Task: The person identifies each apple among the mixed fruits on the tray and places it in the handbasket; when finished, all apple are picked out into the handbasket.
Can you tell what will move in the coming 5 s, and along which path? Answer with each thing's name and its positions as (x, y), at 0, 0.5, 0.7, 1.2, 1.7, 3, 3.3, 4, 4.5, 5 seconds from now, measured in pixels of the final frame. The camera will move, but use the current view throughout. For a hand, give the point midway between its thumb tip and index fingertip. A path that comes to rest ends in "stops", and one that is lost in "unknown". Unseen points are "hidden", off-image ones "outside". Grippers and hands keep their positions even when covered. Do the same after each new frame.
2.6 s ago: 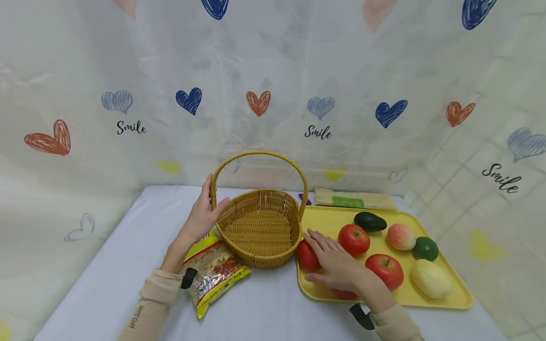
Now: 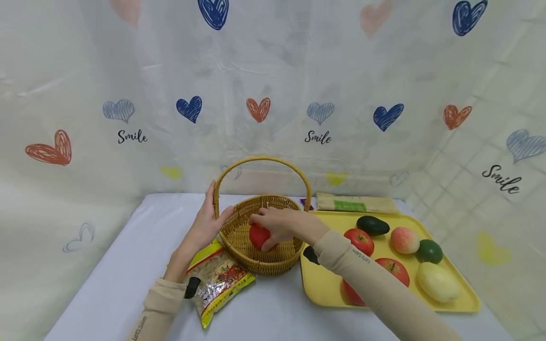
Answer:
red apple: (260, 236) (244, 242) (242, 243) (241, 242) (242, 244) (247, 241) stops
right hand: (263, 239) (247, 243) (244, 244) (244, 244) (244, 244) (337, 269) (344, 277) (346, 285) (348, 286) (351, 287)

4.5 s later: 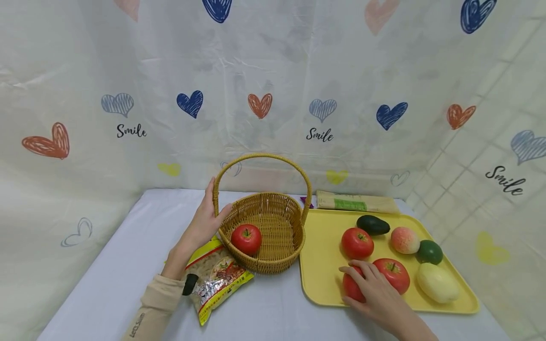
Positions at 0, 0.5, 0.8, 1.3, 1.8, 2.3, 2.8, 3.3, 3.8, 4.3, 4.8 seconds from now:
red apple: (355, 284) (356, 283) (357, 283) (346, 264) (303, 242) (276, 226) (266, 215) (262, 213) stops
right hand: (348, 286) (350, 287) (350, 288) (338, 268) (297, 246) (274, 232) (263, 217) (259, 212) (257, 212) stops

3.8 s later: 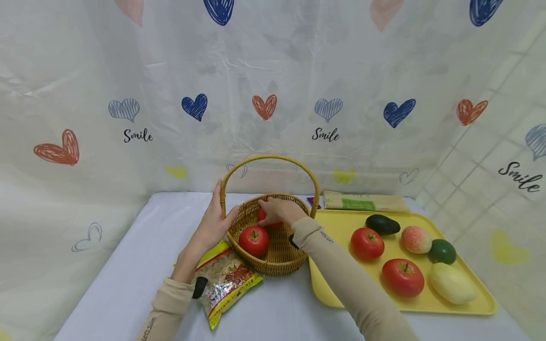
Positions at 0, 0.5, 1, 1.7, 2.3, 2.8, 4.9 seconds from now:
right hand: (264, 213) (264, 215) (261, 216) (287, 225) (321, 227) (354, 233) unknown

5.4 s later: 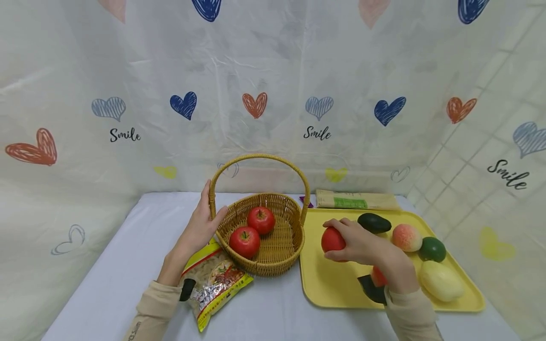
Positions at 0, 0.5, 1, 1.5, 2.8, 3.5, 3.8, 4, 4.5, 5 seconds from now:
red apple: (334, 242) (310, 237) (293, 229) (276, 227) (273, 229) (275, 228) stops
right hand: (331, 243) (307, 240) (292, 233) (279, 232) (275, 226) (276, 227) (282, 231) (290, 237) (343, 252) (371, 264)

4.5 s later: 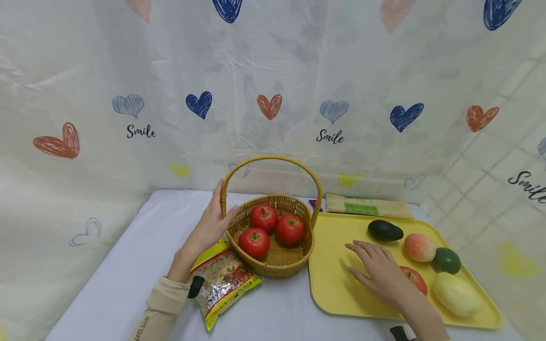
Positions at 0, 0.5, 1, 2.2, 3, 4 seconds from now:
red apple: (410, 282) (410, 282) (401, 284) (370, 264) (286, 238) (272, 250)
right hand: (354, 257) (382, 271) (390, 280) (361, 265) (283, 243) (272, 248)

